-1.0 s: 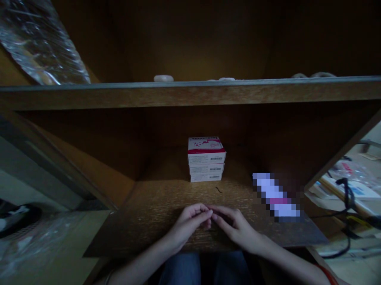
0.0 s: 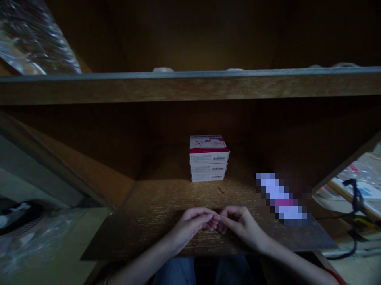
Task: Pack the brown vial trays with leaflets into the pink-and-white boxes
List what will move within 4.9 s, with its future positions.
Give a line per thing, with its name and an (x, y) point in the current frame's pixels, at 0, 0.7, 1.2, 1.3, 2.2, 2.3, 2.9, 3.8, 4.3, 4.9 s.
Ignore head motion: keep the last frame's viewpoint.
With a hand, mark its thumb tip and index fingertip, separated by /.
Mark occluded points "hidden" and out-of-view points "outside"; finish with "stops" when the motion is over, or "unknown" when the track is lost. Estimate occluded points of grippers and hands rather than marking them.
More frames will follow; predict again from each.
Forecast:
pink-and-white medicine box: (209, 148) (209, 148) (209, 148) (209, 148) (209, 148) (209, 148) (209, 148) (209, 148) (207, 145) (214, 160)
left hand: (216, 217)/(220, 219) (213, 219)/(218, 219) (213, 219)/(217, 218) (213, 219)/(217, 218) (214, 214)/(223, 216) (218, 213)/(229, 213) (232, 220)/(226, 208) (188, 150)/(196, 150) (187, 152)/(193, 146) (196, 174)/(188, 159)
right hand: (216, 218)/(218, 230) (218, 218)/(217, 230) (218, 218)/(217, 231) (218, 217)/(217, 231) (223, 212)/(225, 226) (228, 209)/(231, 226) (234, 215)/(220, 226) unknown

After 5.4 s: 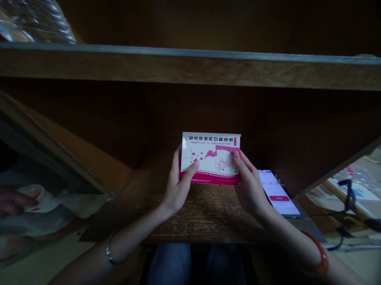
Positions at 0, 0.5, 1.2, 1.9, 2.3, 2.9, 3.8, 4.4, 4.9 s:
pink-and-white medicine box: (211, 158) (193, 150) (178, 159) (177, 160) (165, 174) (150, 167) (141, 175) stops
brown vial tray: hidden hidden hidden (214, 176) (206, 183) (214, 176) (211, 181) (205, 193) (208, 200)
folded white leaflet: hidden hidden hidden (227, 169) (221, 173) (229, 167) (226, 169) (217, 177) (219, 184)
left hand: (197, 160)/(187, 143) (176, 143)/(174, 135) (175, 171)/(155, 124) (184, 177)/(164, 120) (184, 192)/(188, 149) (156, 187)/(166, 150) (178, 195)/(182, 149) (196, 211)/(210, 163) (197, 222)/(213, 173)
right hand: (232, 154)/(226, 145) (240, 154)/(240, 141) (208, 189)/(204, 168) (212, 172)/(207, 161) (206, 179)/(202, 166) (212, 172)/(211, 160) (211, 175)/(206, 165) (205, 185)/(199, 174) (210, 194)/(209, 191)

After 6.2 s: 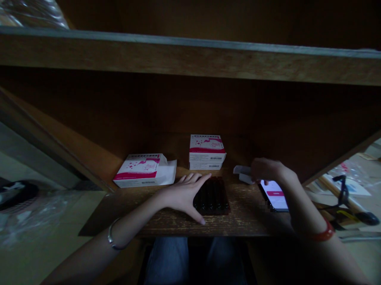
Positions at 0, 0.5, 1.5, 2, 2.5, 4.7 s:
pink-and-white medicine box: (207, 146) (207, 146) (208, 146) (220, 127) (220, 141) (171, 146)
left hand: (205, 228)/(211, 175) (210, 200)/(210, 173) (193, 152)/(200, 148) (196, 161)/(195, 134) (199, 160)/(191, 129) (173, 161)/(157, 119)
right hand: (255, 180)/(256, 182) (258, 178)/(254, 179) (223, 148)/(218, 142) (246, 140)/(249, 130) (244, 138)/(232, 140) (214, 159)/(211, 162)

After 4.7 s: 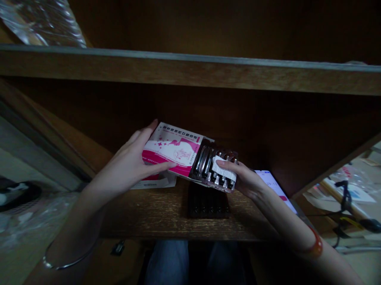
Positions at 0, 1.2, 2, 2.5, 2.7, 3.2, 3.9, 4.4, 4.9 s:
pink-and-white medicine box: (174, 149) (143, 163) (137, 162) stops
brown vial tray: (215, 167) (225, 157) (213, 185) (213, 194) stops
folded white leaflet: (224, 168) (243, 160) (224, 183) (233, 194) (237, 191) (253, 165) (242, 172) (245, 172) (239, 176)
left hand: (176, 164)/(161, 123) (158, 172)/(159, 153) (202, 171)/(200, 164) (201, 181)/(200, 178) (200, 181)/(198, 180) (198, 180)/(196, 181) (199, 180)/(196, 181) (198, 180)/(197, 181) (198, 161)/(198, 159)
right hand: (215, 163)/(212, 165) (231, 149)/(225, 152) (216, 177)/(214, 178) (224, 193)/(219, 181) (231, 189)/(229, 180) (244, 166)/(244, 160) (237, 175)/(233, 171) (244, 180)/(242, 178) (226, 160)/(224, 154)

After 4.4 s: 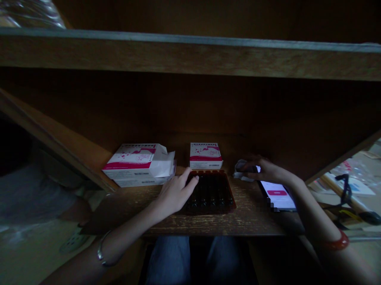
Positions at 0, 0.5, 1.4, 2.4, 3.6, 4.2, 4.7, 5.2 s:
pink-and-white medicine box: (206, 155) (206, 155) (222, 137) (215, 155) (196, 145) (188, 142) (194, 139) (178, 129)
folded white leaflet: (244, 168) (238, 172) (238, 172) hidden hidden hidden hidden hidden
left hand: (197, 177)/(195, 177) (196, 157)/(196, 155) (198, 157)/(201, 143) (196, 155)/(186, 133) (176, 137)/(173, 124) (168, 135)/(163, 116) (180, 131)/(173, 106) (153, 113)/(157, 107)
right hand: (243, 176)/(241, 173) (224, 155)/(223, 149) unknown

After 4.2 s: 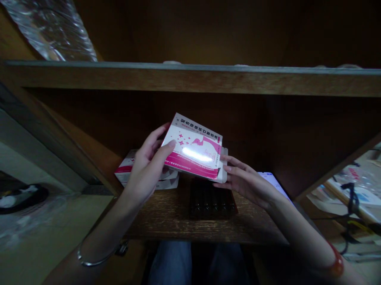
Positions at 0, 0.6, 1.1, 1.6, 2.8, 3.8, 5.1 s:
pink-and-white medicine box: (193, 148) (198, 146) (184, 136) (145, 148) (143, 153) (139, 154) (139, 154)
brown vial tray: hidden hidden (227, 159) (225, 152) (227, 158) (212, 185) (216, 187)
folded white leaflet: hidden hidden (240, 156) (241, 151) (243, 156) (228, 171) (243, 167)
left hand: (176, 142)/(170, 125) (187, 139)/(180, 116) (163, 123)/(166, 117) (128, 141)/(118, 135) (148, 147)/(147, 137) (202, 173)/(199, 170) (201, 175)/(201, 171)
right hand: (224, 168)/(219, 158) (223, 169)/(217, 158) (231, 162)/(224, 156) (233, 155)/(230, 152) (236, 160)/(232, 156) (228, 173)/(227, 176) (244, 178)/(245, 176)

